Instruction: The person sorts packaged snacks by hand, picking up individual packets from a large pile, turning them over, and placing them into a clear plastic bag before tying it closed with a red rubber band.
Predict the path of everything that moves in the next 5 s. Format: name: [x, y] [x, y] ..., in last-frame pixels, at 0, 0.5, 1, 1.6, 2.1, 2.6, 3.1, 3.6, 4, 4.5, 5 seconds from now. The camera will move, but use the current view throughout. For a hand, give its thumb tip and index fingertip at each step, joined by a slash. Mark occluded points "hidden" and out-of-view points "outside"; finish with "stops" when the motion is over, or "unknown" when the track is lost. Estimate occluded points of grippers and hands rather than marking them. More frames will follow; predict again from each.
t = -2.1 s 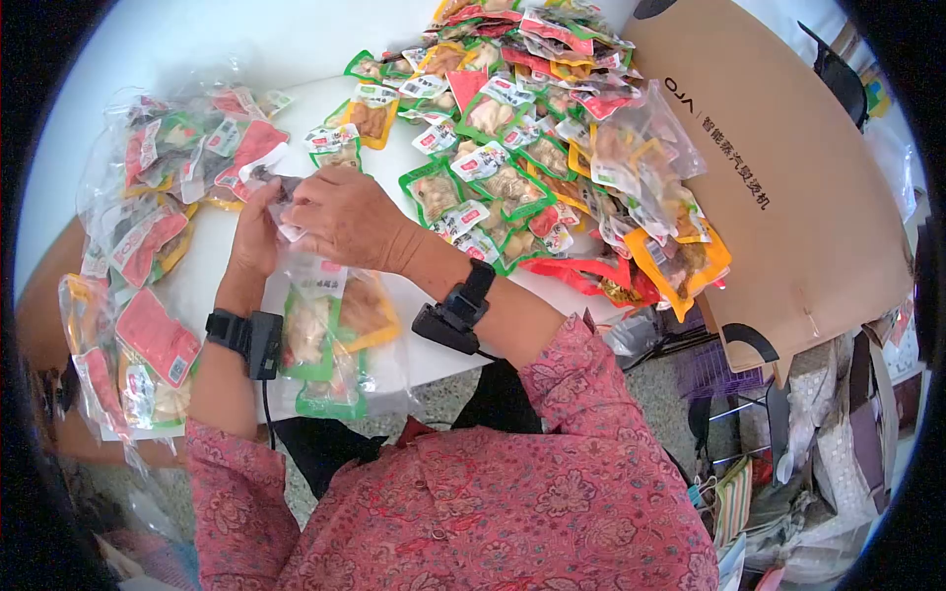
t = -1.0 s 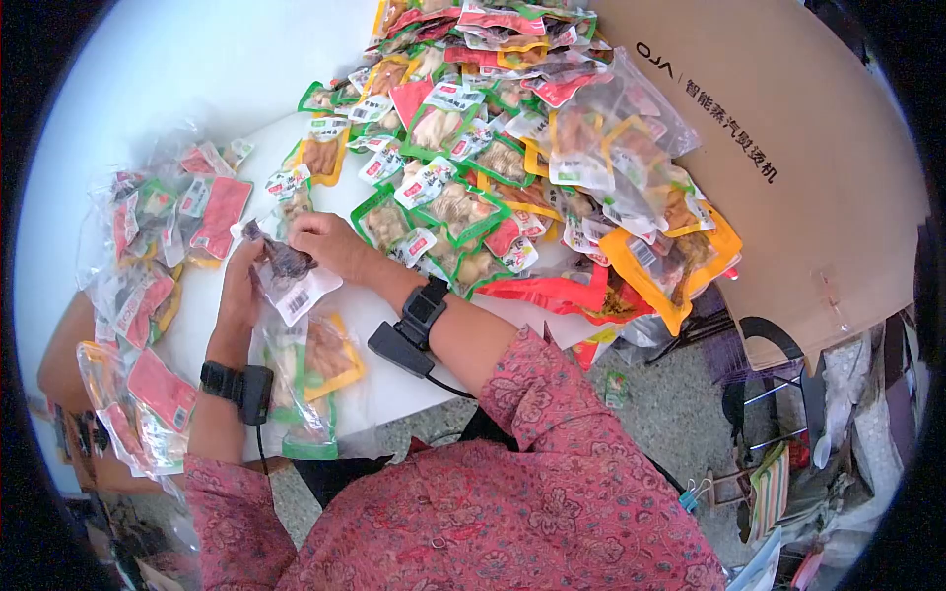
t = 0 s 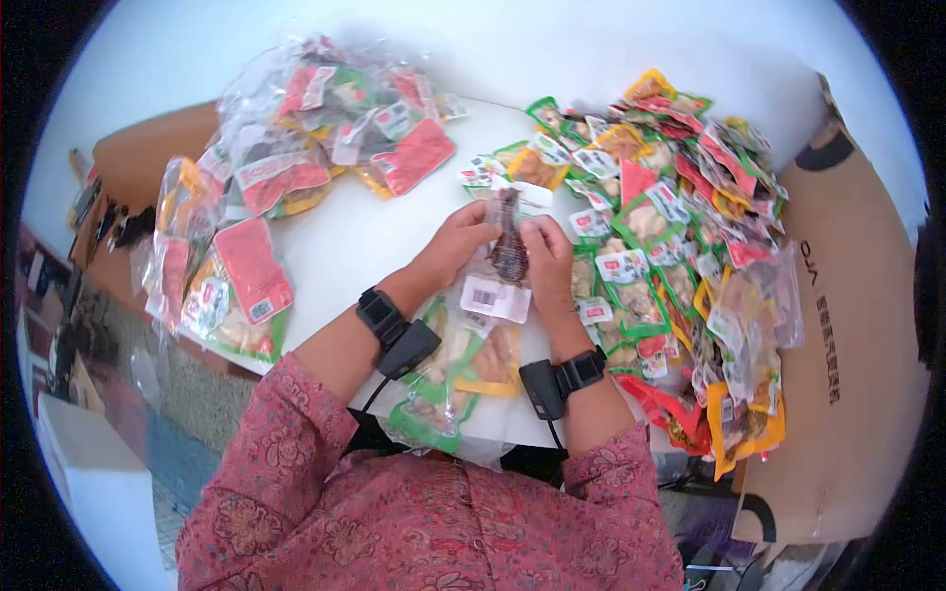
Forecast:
duck leg packet with white label: [506, 254] [506, 259] [508, 256] [515, 254] [481, 194] [525, 197] [539, 187] [560, 223] [521, 247] [521, 253] [523, 256]
left hand: [500, 226]/[510, 216] [490, 211]/[501, 219] [492, 214]/[502, 223] [503, 232]/[513, 231] [471, 199]/[480, 199] [476, 191]/[499, 211] [480, 203]/[500, 203] [498, 262]/[540, 220] [498, 210]/[512, 211] [504, 220]/[512, 229] [499, 225]/[507, 231]
right hand: [524, 225]/[520, 233] [539, 222]/[521, 229] [541, 220]/[521, 228] [552, 218]/[531, 223] [548, 218]/[530, 216] [564, 212]/[551, 221] [597, 216]/[562, 213] [588, 218]/[574, 207] [547, 223]/[526, 218] [549, 217]/[530, 213] [553, 217]/[543, 220]

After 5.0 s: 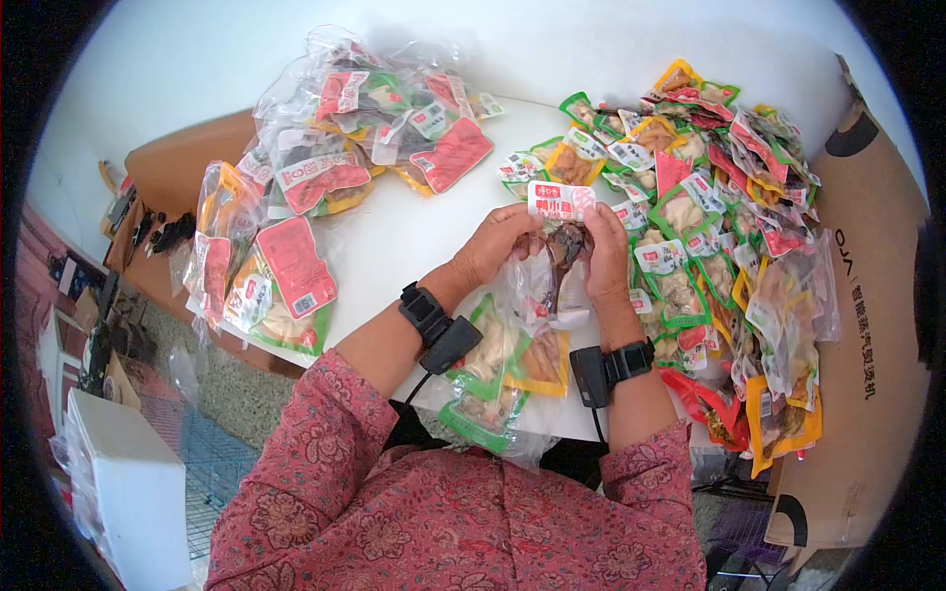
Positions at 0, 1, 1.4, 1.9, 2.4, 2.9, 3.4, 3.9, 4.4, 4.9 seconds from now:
duck leg packet with white label: [563, 248] [621, 205] [551, 245] [499, 312] [493, 313] [495, 324] stops
clear plastic bag of snacks: [506, 366] [508, 350] [501, 348] [502, 339] [506, 332] [507, 338] stops
left hand: [538, 218]/[547, 224] [538, 245]/[536, 234] [533, 224]/[532, 222] [530, 217]/[526, 220] [530, 220]/[527, 224] [527, 217]/[522, 225] [527, 217]/[525, 224] [527, 221]/[523, 228] stops
right hand: [591, 208]/[581, 212] [662, 201]/[655, 210] [585, 212]/[589, 191] [540, 242]/[530, 251] [584, 286]/[587, 276] [636, 414]/[641, 399] [634, 427]/[639, 413] [638, 419]/[643, 404] [698, 362]/[698, 353] [717, 329]/[708, 322]

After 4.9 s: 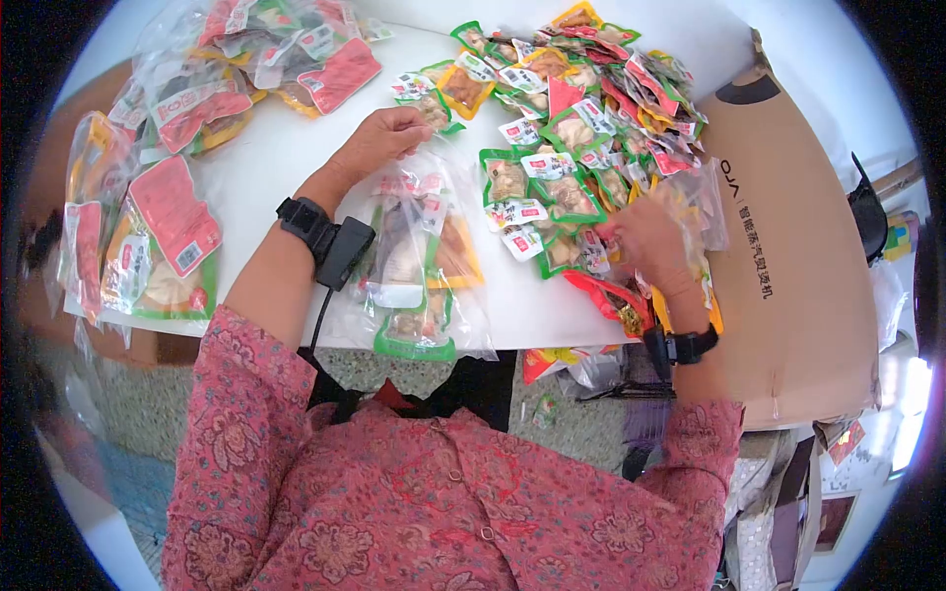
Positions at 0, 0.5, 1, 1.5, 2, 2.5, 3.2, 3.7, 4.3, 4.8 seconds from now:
duck leg packet with white label: [404, 244] [400, 236] [403, 226] [408, 234] [404, 242] [406, 252] [408, 256] stops
clear plastic bag of snacks: [420, 259] [416, 255] [418, 251] [427, 252] [422, 273] [425, 285] stops
red and white snack packet: hidden [544, 99] [433, 94] [468, 121] [446, 135] [455, 149] [463, 169] [466, 182] [468, 157] [464, 158]
left hand: [428, 132]/[420, 144] [442, 122]/[449, 131] [422, 99]/[417, 117] [438, 115]/[454, 102] [440, 115]/[441, 119] [432, 107]/[449, 142] [457, 166]/[461, 166] [460, 183]/[463, 183] [459, 172]/[466, 155] [444, 178]/[458, 155]
right hand: [625, 231]/[617, 225] [597, 124]/[592, 117] [475, 125]/[472, 121] [501, 121]/[478, 112] [478, 137]/[474, 107] [481, 130]/[475, 127] [490, 125]/[484, 123] [498, 123]/[490, 136] [501, 122]/[492, 126] [497, 123]/[491, 127]

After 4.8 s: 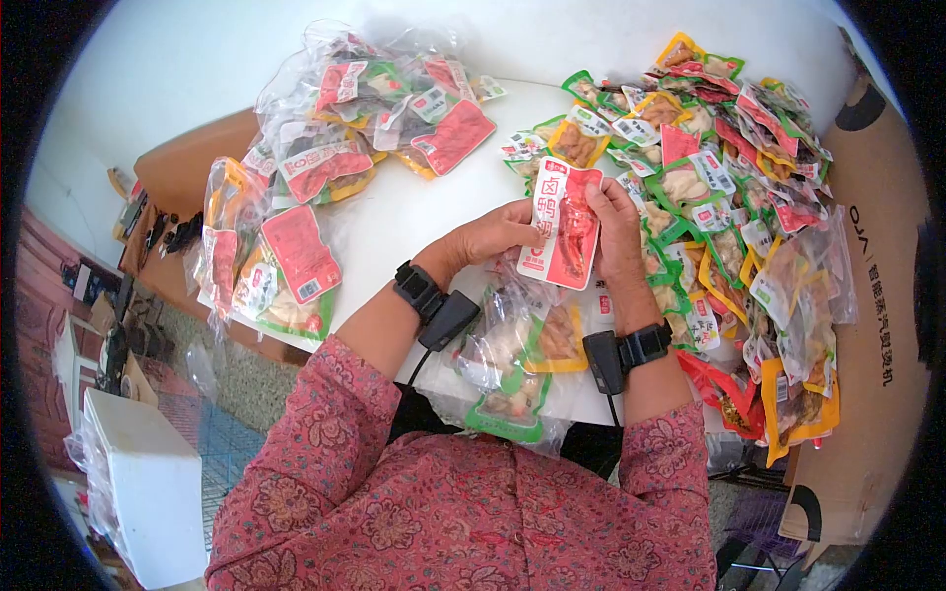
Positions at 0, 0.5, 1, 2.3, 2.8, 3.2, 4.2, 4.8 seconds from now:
clear plastic bag of snacks: [513, 352] [515, 340] [505, 326] [506, 313] [501, 294] [382, 132] [369, 158] [369, 158]
red and white snack packet: [562, 223] [569, 203] [570, 204] [509, 283] [499, 310] [392, 168] [379, 178] [379, 178]
empty clear plastic bag: [809, 288] [809, 288] [809, 288] [809, 288] [809, 288] [809, 288] [829, 300] [721, 217]
left hand: [540, 244]/[560, 220] [548, 202]/[547, 219] [555, 220]/[551, 215] [524, 221]/[523, 184] [498, 194]/[493, 205] [335, 82]/[337, 82] [775, 335]/[815, 320] [680, 171]/[690, 159]
right hand: [591, 186]/[586, 190] [597, 186]/[596, 176] [620, 182]/[609, 170] [555, 245]/[546, 220] [585, 196]/[568, 187] [570, 205]/[558, 200] [545, 207]/[534, 201] [562, 208]/[557, 214]

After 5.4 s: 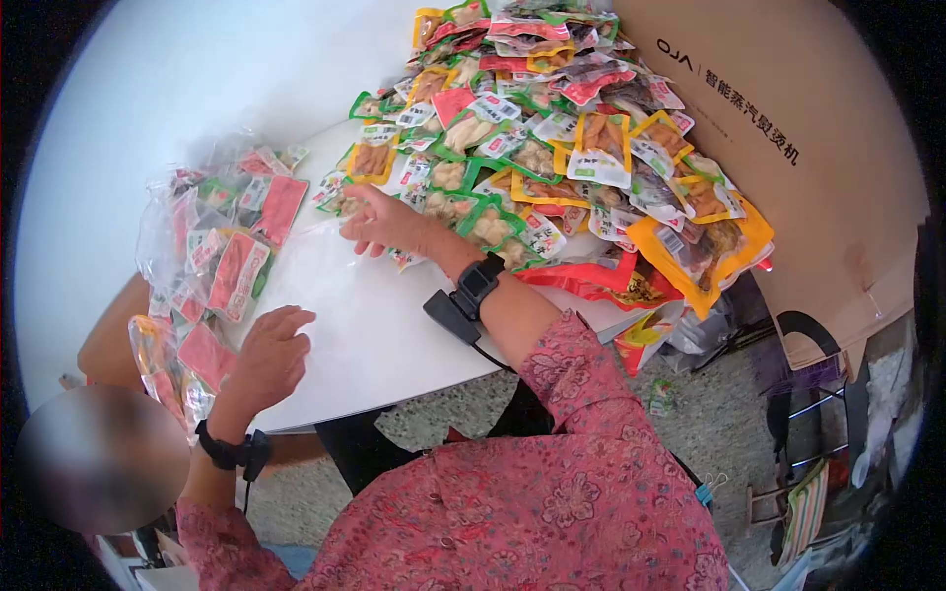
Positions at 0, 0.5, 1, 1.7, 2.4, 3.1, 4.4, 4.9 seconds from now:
empty clear plastic bag: [337, 281] [295, 305] [341, 326] [330, 332] [313, 314] [300, 337] [283, 355] [287, 356]
green snack packet with white label: [440, 205] [440, 205] [440, 205] [440, 205] [440, 205] [414, 202] [372, 243] [367, 243]
left hand: [297, 358]/[301, 353] [324, 357]/[329, 340] [340, 246]/[342, 234] [326, 263]/[325, 272] [346, 240]/[344, 238] [339, 247]/[344, 244] [330, 241]/[348, 224] [338, 234]/[354, 229]
right hand: [343, 225]/[347, 199] [355, 255]/[345, 215] [353, 234]/[357, 228] [348, 251]/[355, 244] [351, 215]/[370, 219] [399, 210]/[400, 166] [350, 201]/[359, 211] [349, 201]/[359, 211]

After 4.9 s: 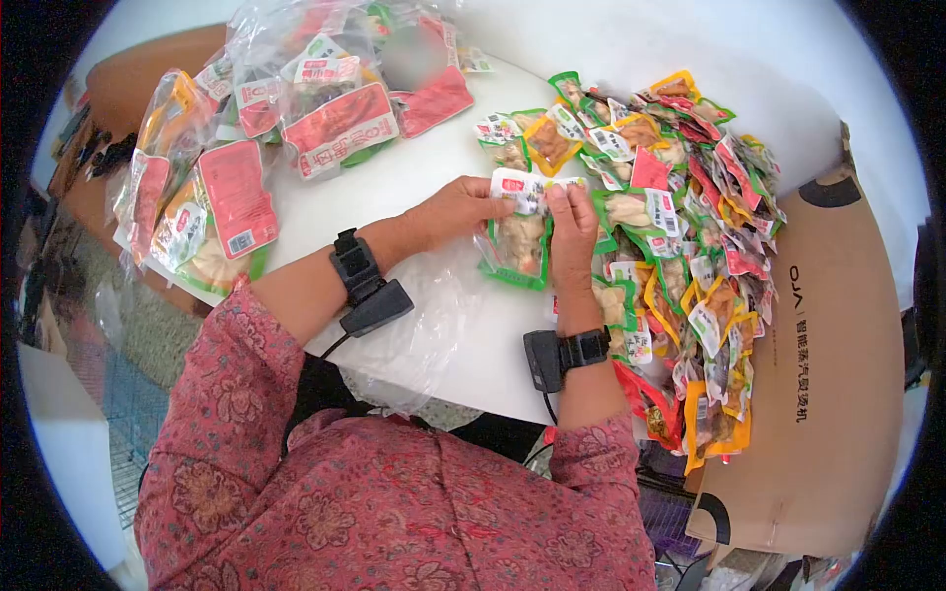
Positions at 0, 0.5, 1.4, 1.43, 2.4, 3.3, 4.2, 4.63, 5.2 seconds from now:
empty clear plastic bag: [426, 325] [422, 316] [425, 317] [424, 317] [426, 314] [436, 310] [439, 314] stops
green snack packet with white label: [519, 229] [506, 205] [507, 208] [506, 208] [508, 208] [517, 210] [520, 201] [520, 190] [527, 185]
left hand: [519, 207]/[525, 210] [495, 166]/[508, 181] [502, 183]/[509, 182] [502, 184]/[509, 183] [490, 162]/[504, 183] [509, 191]/[515, 192] [515, 209]/[521, 209] [513, 215]/[525, 187] [509, 208]/[519, 208]
right hand: [552, 188]/[547, 202] [522, 201]/[525, 199] [521, 200]/[530, 207] [522, 199]/[530, 207] [525, 197]/[527, 203] [543, 192]/[545, 208] [546, 192]/[540, 193] [536, 194]/[547, 172] [546, 192]/[548, 176]

